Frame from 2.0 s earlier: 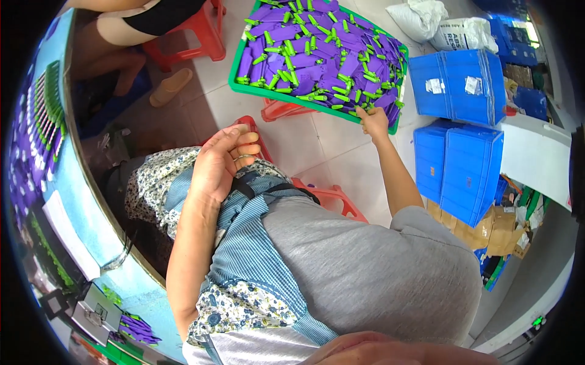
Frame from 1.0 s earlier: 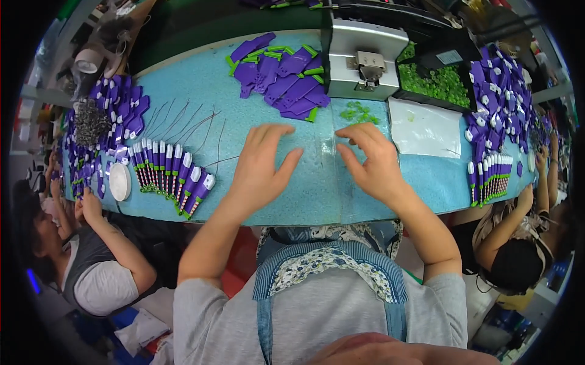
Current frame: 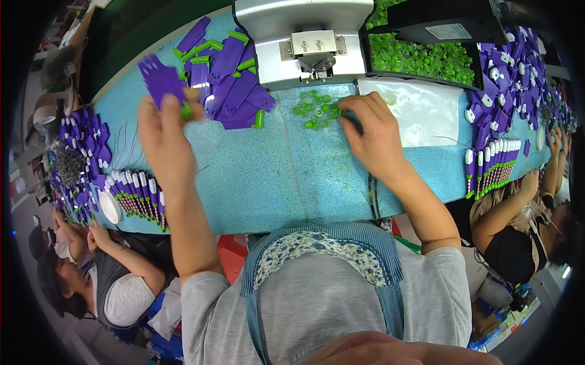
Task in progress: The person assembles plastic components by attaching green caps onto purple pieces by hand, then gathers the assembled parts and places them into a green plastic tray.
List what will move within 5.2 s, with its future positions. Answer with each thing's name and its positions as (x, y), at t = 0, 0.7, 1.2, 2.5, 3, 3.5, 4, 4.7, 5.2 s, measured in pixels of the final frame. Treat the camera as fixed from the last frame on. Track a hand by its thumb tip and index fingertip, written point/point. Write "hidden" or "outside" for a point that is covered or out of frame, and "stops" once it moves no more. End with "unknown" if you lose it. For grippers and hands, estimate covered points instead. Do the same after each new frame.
purple piece with green tube: (165, 84) (319, 147) (308, 129) (327, 197) stops
purple piece with green tube: hidden hidden hidden (230, 57) (223, 60) (291, 156) (318, 142) (312, 129) (325, 156)
small green cap: (337, 111) (351, 174) (385, 115) (325, 218) (325, 218) (325, 218) (325, 218) hidden hidden
small green cap: hidden hidden hidden (335, 108) (347, 114) (346, 150) (349, 160) (393, 104) (358, 169)
left hand: (169, 96)/(176, 89) (336, 174)/(335, 156) (319, 144)/(328, 134) (293, 180)/(292, 171) (225, 71)/(210, 64) (242, 144)/(278, 137) (341, 154)/(329, 128) (333, 149)/(328, 131) (341, 174)/(335, 158)
right hand: (349, 120)/(344, 106) (339, 183)/(347, 167) (383, 123)/(389, 113) (346, 116)/(339, 108) (350, 120)/(346, 110) (350, 155)/(349, 132) (350, 164)/(355, 141) (396, 111)/(399, 102) (354, 177)/(359, 166)

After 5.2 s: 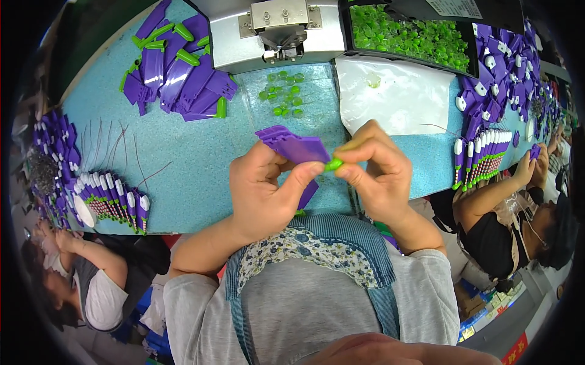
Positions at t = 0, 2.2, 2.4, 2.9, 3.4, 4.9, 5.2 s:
purple piece with green tube: (297, 149) (305, 189) stops
purple piece with green tube: hidden (294, 112) (299, 123) (283, 150) (275, 181) hidden hidden
purple piece with green tube: hidden hidden hidden hidden (169, 78) (297, 128) (294, 121)
small green cap: hidden (379, 85) (368, 127) (322, 171) (285, 203) hidden hidden
small green cap: hidden hidden hidden hidden (289, 99) (381, 81) (374, 103)
left hand: (316, 170)/(308, 151) (311, 136)/(311, 120) (320, 146)/(311, 122) (301, 169)/(296, 155) (270, 196)/(270, 185) (302, 132)/(306, 123) (317, 143)/(307, 121)
right hand: (332, 172)/(337, 160) (383, 93)/(387, 84) (362, 140)/(365, 121) (319, 179)/(326, 171) (304, 104)/(300, 95) (385, 89)/(387, 80) (374, 111)/(376, 100)

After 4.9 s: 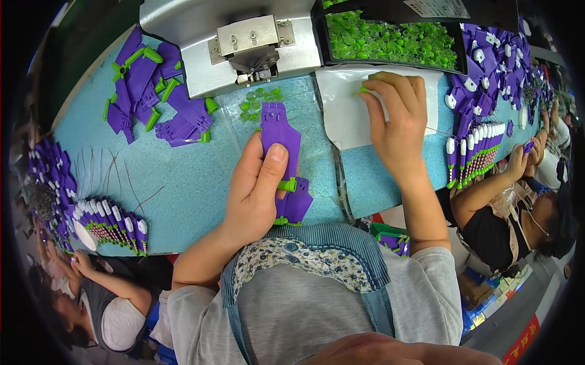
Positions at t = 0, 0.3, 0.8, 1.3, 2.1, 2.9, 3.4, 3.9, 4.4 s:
purple piece with green tube: (280, 146) (276, 141) (283, 165) (285, 200) (285, 200) (285, 200) hidden hidden hidden
purple piece with green tube: hidden hidden hidden (190, 104) (259, 143) (283, 140) (283, 155) (282, 181) (309, 177)
small green cap: (363, 89) (356, 115) (323, 180) (287, 219) (287, 219) hidden hidden hidden hidden
small green cap: hidden hidden hidden (285, 100) (312, 163) (360, 87) (341, 160) (307, 202) (326, 179)
left hand: (284, 151)/(289, 140) (300, 161)/(288, 140) (303, 183)/(294, 167) (233, 183)/(233, 173) (286, 165)/(279, 143) (290, 164)/(292, 143) (305, 172)/(295, 156) (288, 204)/(278, 181) (192, 113)/(192, 119)
right hand: (369, 96)/(369, 86) (358, 121)/(359, 110) (321, 186)/(328, 175) (292, 109)/(283, 103) (308, 173)/(306, 154) (367, 93)/(367, 82) (332, 173)/(334, 154) (302, 123)/(297, 111) (297, 110)/(289, 100)

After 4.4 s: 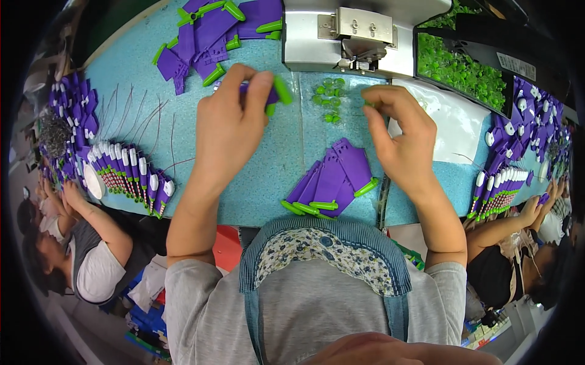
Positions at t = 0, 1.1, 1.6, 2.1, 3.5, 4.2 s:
purple piece with green tube: (261, 92) (347, 134) (354, 138) (347, 159) hidden hidden
purple piece with green tube: hidden (260, 88) (260, 88) (260, 88) (341, 133) (354, 133)
small green cap: (368, 103) (430, 114) (421, 150) (375, 181) hidden hidden
small green cap: hidden hidden hidden hidden (369, 162) (428, 128)
left hand: (269, 79)/(262, 86) (355, 140)/(360, 139) (371, 159)/(367, 138) (357, 178)/(356, 162) (368, 161)/(356, 119) (369, 158)/(366, 134)
right hand: (371, 109)/(369, 98) (431, 121)/(437, 113) (414, 155)/(420, 144) (369, 189)/(379, 182) (371, 170)/(383, 151) (426, 136)/(432, 125)

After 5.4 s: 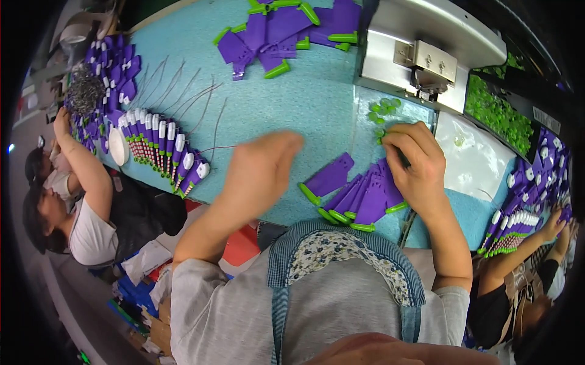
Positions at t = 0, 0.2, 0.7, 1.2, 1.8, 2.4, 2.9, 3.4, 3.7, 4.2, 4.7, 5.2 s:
purple piece with green tube: (235, 51) (235, 51) (312, 106) (387, 152) (396, 152) (391, 173) (337, 182) (334, 178) (334, 178) hidden hidden hidden
purple piece with green tube: hidden hidden hidden hidden hidden hidden (247, 38) (241, 34) (321, 120) (399, 158) (409, 150) (401, 162)
small green cap: (382, 135) (400, 142) (410, 164) (415, 185) (458, 160) (412, 195) (330, 207) (327, 204) (327, 204) hidden hidden hidden
small green cap: hidden hidden hidden hidden hidden hidden (376, 136) (411, 145) (421, 165) (409, 190) (466, 139) (433, 186)
left hand: (292, 152)/(297, 143) (224, 53)/(230, 33) (331, 127)/(323, 103) (407, 177)/(402, 158) (407, 180)/(407, 158) (400, 194)/(399, 177) (315, 186)/(317, 176) (247, 31)/(233, 37) (272, 88)/(302, 89) (409, 185)/(402, 139) (400, 170)/(405, 159) (404, 187)/(407, 166)
right hand: (389, 147)/(390, 142) (402, 146)/(402, 137) (413, 174)/(411, 158) (407, 190)/(421, 176) (453, 165)/(462, 157) (406, 201)/(415, 194) (385, 141)/(382, 133) (406, 150)/(410, 139) (412, 173)/(424, 158) (405, 194)/(420, 179) (461, 146)/(467, 139) (429, 193)/(436, 180)

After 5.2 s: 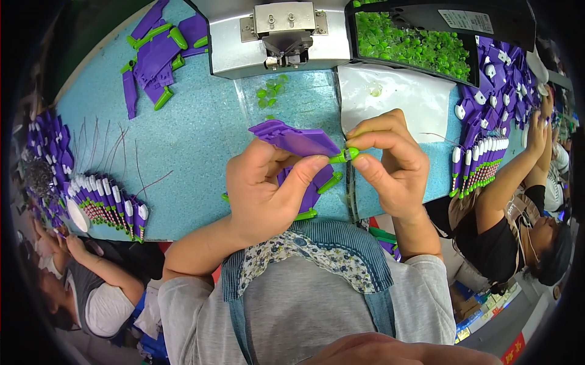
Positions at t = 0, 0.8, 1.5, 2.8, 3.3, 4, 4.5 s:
purple piece with green tube: (298, 141) (223, 162) (223, 162) (223, 162) (223, 162) hidden hidden
purple piece with green tube: hidden hidden (188, 105) (299, 129) (277, 146) (218, 161) hidden
purple piece with green tube: hidden hidden hidden hidden (149, 64) (146, 57) (224, 134)
small green cap: (352, 152) (225, 192) (225, 192) hidden hidden hidden hidden
small green cap: hidden (275, 117) (327, 134) (368, 140) (317, 167) (226, 190) hidden
small green cap: hidden hidden hidden hidden hidden (285, 95) (323, 146)
left hand: (316, 166)/(311, 142) (195, 157)/(194, 153) (175, 107)/(183, 92) (318, 154)/(311, 134) (291, 167)/(284, 147) (166, 54)/(152, 57) (242, 140)/(228, 101)
right hand: (350, 162)/(353, 145) (280, 130)/(273, 124) (325, 142)/(321, 125) (363, 146)/(365, 130) (314, 176)/(321, 165) (294, 101)/(286, 94) (320, 154)/(327, 133)

